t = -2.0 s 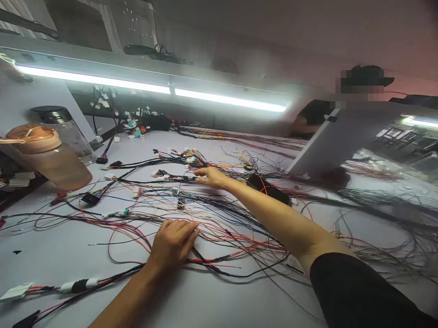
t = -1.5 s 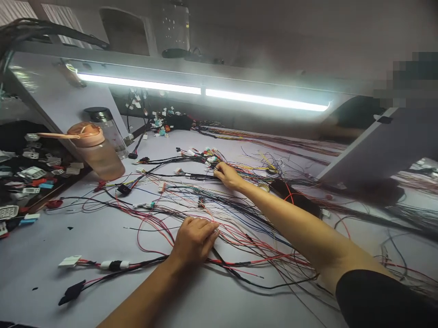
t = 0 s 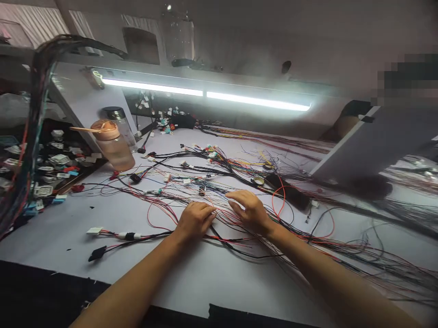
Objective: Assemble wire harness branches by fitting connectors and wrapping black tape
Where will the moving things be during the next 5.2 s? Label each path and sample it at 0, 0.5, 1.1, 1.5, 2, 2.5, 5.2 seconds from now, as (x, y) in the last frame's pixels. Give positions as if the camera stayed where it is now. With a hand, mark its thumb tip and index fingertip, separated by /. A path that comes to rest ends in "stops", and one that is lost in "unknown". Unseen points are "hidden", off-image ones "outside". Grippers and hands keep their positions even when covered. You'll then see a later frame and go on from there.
red and black taped wire harness: (170, 234) (197, 237) (192, 245) (183, 243) (185, 241) (182, 241) hidden
left hand: (214, 215)/(217, 210) (189, 235)/(194, 227) (170, 242)/(177, 232) (174, 175)/(176, 172) (181, 162)/(181, 161) (175, 172)/(175, 173) unknown
right hand: (230, 203)/(225, 198) (229, 249)/(225, 245) (234, 249)/(228, 253) (230, 250)/(226, 252) stops

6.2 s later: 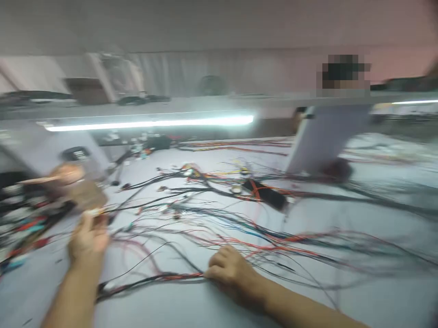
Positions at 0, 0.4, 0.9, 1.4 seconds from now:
black cable branch with white connector: (140, 204) (135, 210) (131, 210) (135, 198)
red and black taped wire harness: (164, 277) (155, 285) stops
left hand: (102, 202)/(117, 202) (72, 220)/(75, 215) (70, 216)/(74, 217) (77, 198)/(82, 197)

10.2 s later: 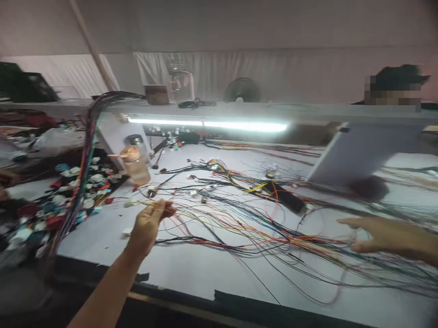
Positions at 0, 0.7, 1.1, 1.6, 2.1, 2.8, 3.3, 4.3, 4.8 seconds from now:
black cable branch with white connector: (179, 190) (179, 190) (179, 190) (179, 190) (174, 186) (174, 189) (170, 190) (174, 189) (177, 179)
yellow wire with white connector: (195, 217) (199, 202) (181, 211) (170, 218) (172, 218) (170, 216) (168, 217) (169, 217) (161, 204)
left hand: (162, 201)/(168, 204) (195, 209)/(199, 203) (176, 195)/(181, 196) (143, 200)/(150, 196) (140, 200)/(148, 196) (133, 198)/(143, 194) (131, 199)/(141, 193) (131, 195)/(141, 191) (136, 167)/(145, 166)
right hand: (281, 186)/(274, 185) (197, 201)/(194, 209) (182, 217)/(187, 227) (180, 192)/(179, 191) (185, 185)/(184, 186) (206, 232)/(201, 224) (207, 231)/(201, 227) stops

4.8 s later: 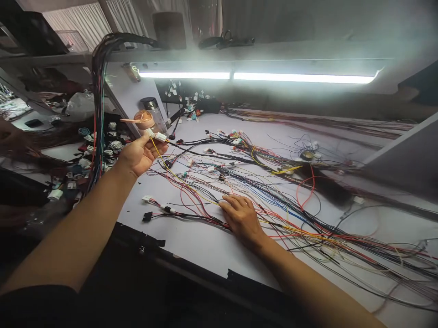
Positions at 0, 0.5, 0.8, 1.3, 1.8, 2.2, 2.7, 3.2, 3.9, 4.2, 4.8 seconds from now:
black cable branch with white connector: (192, 151) (195, 147) (192, 151) (189, 155) (193, 169) stops
yellow wire with white connector: (174, 178) (180, 161) (172, 169) (174, 172) (173, 203) (187, 236) (191, 237) (190, 238) (193, 240) (193, 239) (197, 235)
thin dark red wire: hidden hidden hidden hidden (206, 208) (198, 210) (201, 204) (192, 206) (191, 203) (192, 202) (194, 194)
left hand: (146, 133)/(156, 134) (160, 111)/(167, 119) (151, 126)/(158, 130) (148, 138)/(156, 140) (136, 182)/(148, 179) (173, 205)/(183, 200) (169, 207)/(177, 204) (169, 206)/(177, 205) (175, 207)/(182, 204) stops
right hand: (225, 211)/(219, 205) (226, 211)/(221, 200) (226, 211)/(221, 203) (201, 208)/(206, 210) (202, 206)/(203, 208) (200, 212)/(199, 213) (206, 205)/(204, 207) (195, 206)/(196, 208) (190, 203)/(194, 210) (190, 201)/(193, 209) (186, 178)/(188, 187)

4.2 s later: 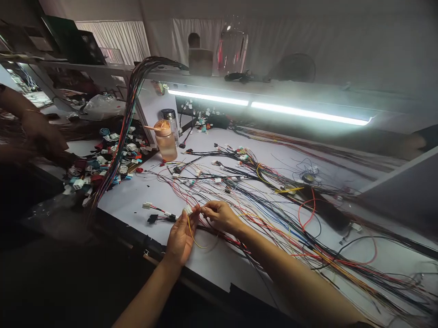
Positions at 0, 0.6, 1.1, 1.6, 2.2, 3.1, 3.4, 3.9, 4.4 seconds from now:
yellow wire with white connector: (200, 246) (205, 242) (207, 242) (205, 240) (196, 236) (213, 216) (212, 216) (213, 213) (215, 217)
thin dark red wire: (201, 210) (209, 201) (229, 202) (287, 212) (305, 211) (226, 190) (223, 192) stops
left hand: (186, 211)/(193, 209) (187, 211)/(192, 211) (187, 211)/(191, 210) (186, 210)/(192, 210) (177, 205)/(184, 204) (202, 182)/(210, 183) (201, 183)/(210, 183) (202, 181)/(206, 180) (205, 185)/(209, 185)
right hand: (201, 208)/(202, 216) (204, 186)/(202, 194) (253, 166)/(239, 174) (355, 186)/(334, 185) (381, 186)/(353, 191) (230, 189)/(230, 194) (226, 194)/(226, 187) (226, 193)/(225, 194) (225, 194)/(224, 197)

